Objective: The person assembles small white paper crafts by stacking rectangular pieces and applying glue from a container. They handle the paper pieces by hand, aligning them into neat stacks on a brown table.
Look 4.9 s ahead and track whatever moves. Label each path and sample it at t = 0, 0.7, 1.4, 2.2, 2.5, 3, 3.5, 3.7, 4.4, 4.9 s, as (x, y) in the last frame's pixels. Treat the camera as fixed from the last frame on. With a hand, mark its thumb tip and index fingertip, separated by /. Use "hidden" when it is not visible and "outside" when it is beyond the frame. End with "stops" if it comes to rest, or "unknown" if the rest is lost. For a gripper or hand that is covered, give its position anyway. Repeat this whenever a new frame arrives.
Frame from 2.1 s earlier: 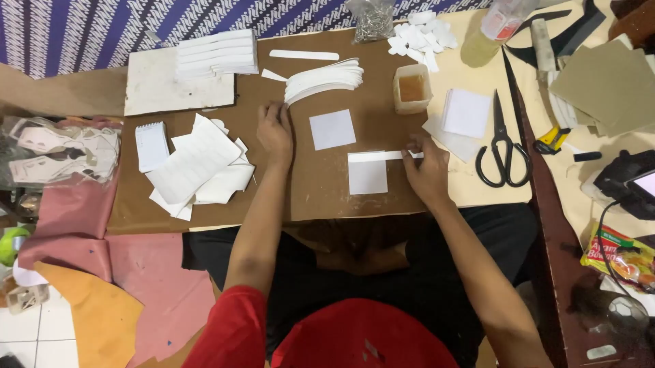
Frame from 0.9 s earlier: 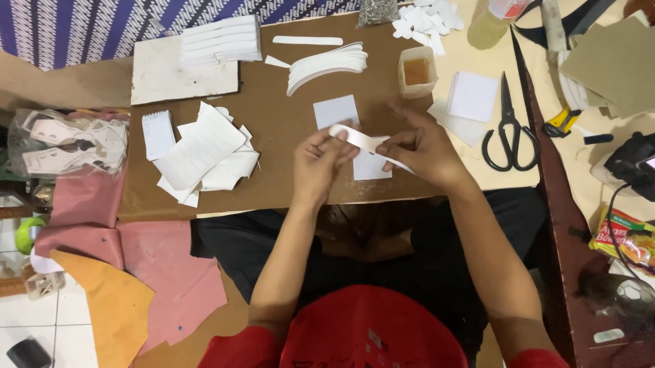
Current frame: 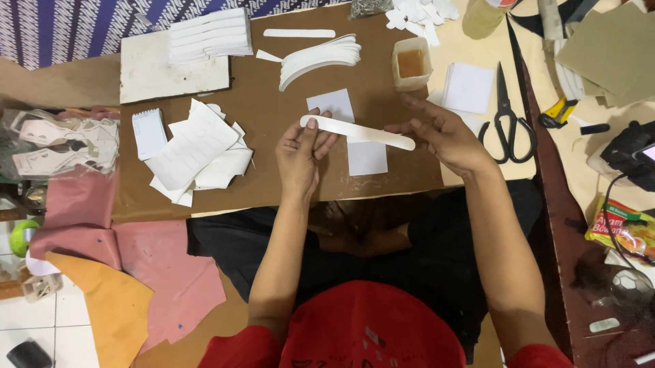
white rounded paper strip: (358, 132) (373, 158) (373, 145) (372, 147) (372, 147) (371, 147) (367, 148) (366, 149) (382, 147) (382, 147)
left hand: (312, 121)/(315, 113) (355, 162)/(351, 160) (352, 151)/(346, 153) (347, 154)/(339, 155) (344, 154)/(338, 155) (344, 156)/(338, 155) (343, 155)/(337, 154) (342, 154)/(336, 153) (290, 97)/(281, 98) (288, 96)/(286, 100)
right hand: (415, 123)/(405, 97) (389, 161)/(387, 134) (384, 149)/(393, 124) (384, 151)/(393, 125) (386, 150)/(396, 124) (387, 152)/(397, 125) (353, 151)/(377, 102) (375, 150)/(399, 101) (378, 137)/(390, 107) (374, 130)/(391, 102)

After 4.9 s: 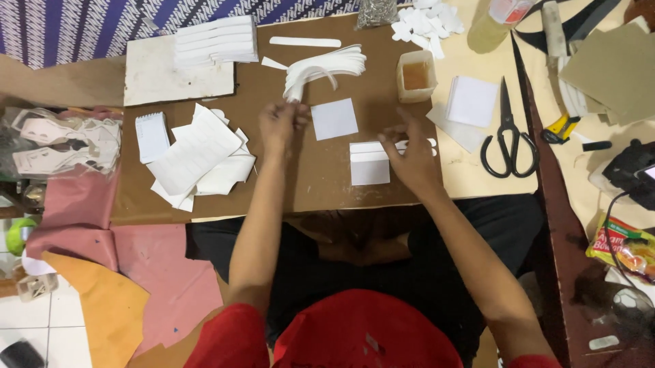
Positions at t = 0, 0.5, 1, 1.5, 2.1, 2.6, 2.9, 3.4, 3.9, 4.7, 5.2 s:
white rounded paper strip: (311, 72) (350, 147) (373, 171) (382, 182) (381, 169) (382, 168) (383, 168) (384, 167) (382, 167) (383, 168) (394, 158)
left hand: (295, 101)/(293, 104) (373, 172)/(366, 167) (336, 161)/(335, 161) (361, 185)/(360, 185) (354, 173)/(350, 172) (347, 172)/(344, 175) (349, 169)/(343, 173) (349, 171)/(343, 173) (348, 169)/(343, 172) (345, 161)/(341, 168) (293, 95)/(287, 97)
right hand: (381, 139)/(399, 111) (351, 146)/(383, 101) (391, 178)/(394, 125) (396, 182)/(393, 155) (391, 170)/(397, 148) (391, 169)/(397, 147) (391, 169)/(396, 147) (395, 168)/(404, 147) (386, 163)/(400, 131) (388, 165)/(408, 124) (398, 151)/(413, 131)

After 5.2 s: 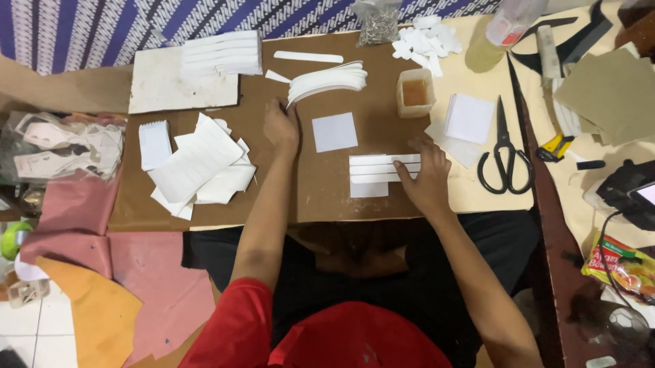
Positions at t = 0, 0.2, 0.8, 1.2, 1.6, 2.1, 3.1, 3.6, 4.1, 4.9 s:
white paper square: (334, 132) (334, 132) (334, 132) (334, 132) (334, 132) (334, 132) (334, 132) (334, 132) (335, 116) (302, 142)
white rounded paper strip: (308, 56) (308, 56) (308, 56) (308, 56) (308, 43) (327, 9) (331, 64) hidden hidden hidden
stack of curved white paper strips: (326, 80) (326, 80) (338, 75) (342, 87) (341, 91) (341, 91) (335, 89) (340, 85) (346, 82) (348, 86)
left hand: (292, 105)/(285, 107) (290, 102)/(288, 102) (326, 90)/(321, 72) (335, 102)/(330, 81) (316, 53)/(319, 42) (318, 29)/(319, 29) (314, 76)/(318, 75) (333, 98)/(328, 81) (335, 96)/(335, 76) (333, 99)/(338, 71)
right hand: (394, 163)/(410, 143) (398, 163)/(410, 146) (410, 165)/(418, 151) (408, 165)/(413, 152) (409, 160)/(415, 146) (385, 125)/(398, 113) (358, 61)/(345, 51) (353, 92)/(349, 65) (341, 110)/(363, 81) (301, 149)/(308, 109)

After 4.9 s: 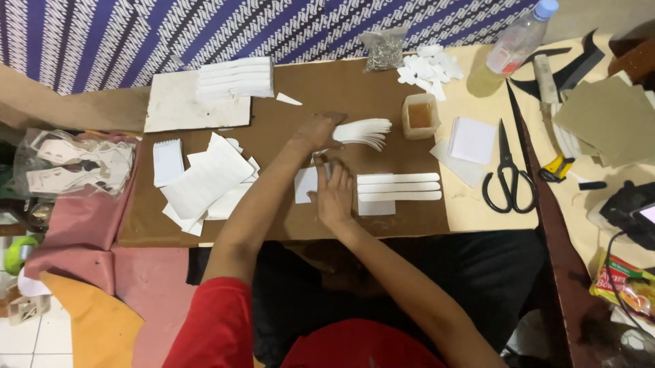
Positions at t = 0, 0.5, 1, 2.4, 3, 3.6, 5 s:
white rounded paper strip: hidden hidden hidden (374, 172) (384, 227) (398, 237) (387, 212)
stack of curved white paper strips: (355, 132) (354, 136) (354, 135) (361, 149) stops
left hand: (341, 144)/(346, 118) (343, 149)/(345, 131) (342, 148)/(341, 147) (375, 168)/(381, 159) (389, 236)/(390, 243) (383, 238)/(386, 233) (357, 210)/(352, 212)
right hand: (310, 192)/(318, 155) (367, 149)/(365, 130) (370, 144)/(366, 136) (385, 196)/(399, 180) (391, 226)/(402, 175) (401, 248)/(395, 214) (396, 212)/(403, 195)

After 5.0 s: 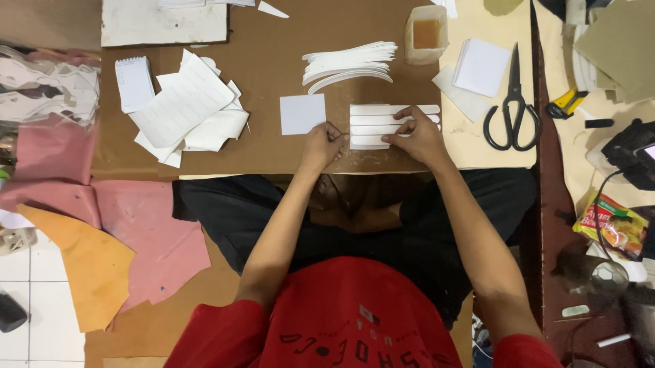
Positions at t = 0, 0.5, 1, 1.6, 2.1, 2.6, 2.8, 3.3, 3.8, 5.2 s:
white paper square: (369, 130) (369, 130) (369, 130) (369, 130) (369, 130) (369, 130) (369, 130) (366, 124) (373, 108) (346, 159)
white rounded paper strip: (393, 109) (393, 109) (393, 109) (393, 109) (393, 109) (393, 109) (393, 109) (393, 109) (424, 109) (358, 131)
white rounded paper strip: (392, 120) (392, 120) (392, 120) (392, 120) (392, 120) (392, 120) (392, 120) (392, 120) (426, 120) (352, 131)
white rounded paper strip: (390, 130) (390, 130) (390, 130) (390, 130) (390, 130) (390, 130) (390, 130) (390, 130) (428, 129) (341, 131)
white rounded paper strip: (377, 140) (377, 141) (379, 141) (379, 141) (380, 141) (374, 143) (368, 140) (384, 136) (431, 140) (330, 131)
left hand: (345, 138)/(340, 140) (349, 141)/(341, 141) (346, 141)/(340, 141) (341, 138)/(341, 139) (350, 142)/(338, 141) (350, 143)/(339, 142) (350, 141)/(340, 140) (351, 129)/(342, 132) (371, 105)/(372, 112) (349, 154)/(343, 154)
right hand: (387, 141)/(395, 122) (386, 141)/(396, 123) (388, 142)/(400, 125) (390, 142)/(402, 126) (392, 143)/(404, 125) (368, 134)/(396, 92) (370, 139)/(407, 85) (374, 137)/(393, 96) (379, 121)/(385, 97) (352, 169)/(390, 153)

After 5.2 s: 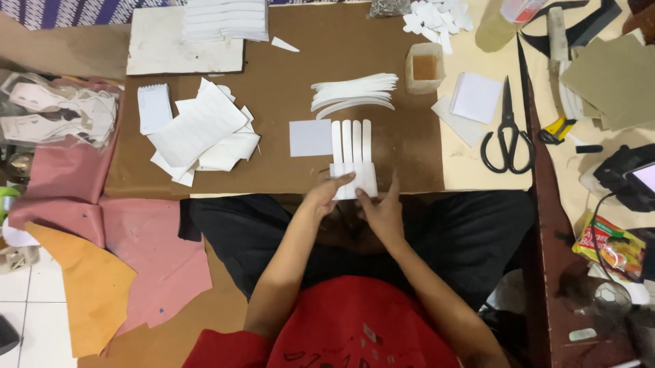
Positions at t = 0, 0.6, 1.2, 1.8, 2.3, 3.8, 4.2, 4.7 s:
white paper square: (353, 180) (346, 184) (349, 175) (346, 171) (351, 183) (338, 185) stops
white paper square: (310, 137) (295, 137) (299, 136) (299, 136) (366, 117) (412, 149) (415, 154) (415, 155)
white rounded paper strip: (357, 153) (352, 139) (349, 155) stops
white rounded paper strip: (347, 153) (344, 131) (339, 153) (338, 152) (344, 153) (341, 161) stops
white rounded paper strip: (337, 153) (333, 171) (329, 151) (328, 149) (333, 152) (332, 161) stops
left hand: (354, 176)/(348, 175) (344, 182)/(341, 179) (336, 184)/(326, 174) (330, 190)/(311, 181) (358, 169)/(357, 159) (393, 150)/(387, 134) (407, 179)/(413, 135) (412, 180)/(411, 141)
right hand: (358, 189)/(395, 175) (305, 148)/(292, 120) (302, 164)/(268, 133) (299, 166)/(264, 134) (371, 110)/(399, 86) (428, 96)/(438, 72) (420, 74)/(429, 62) (439, 67)/(435, 65)

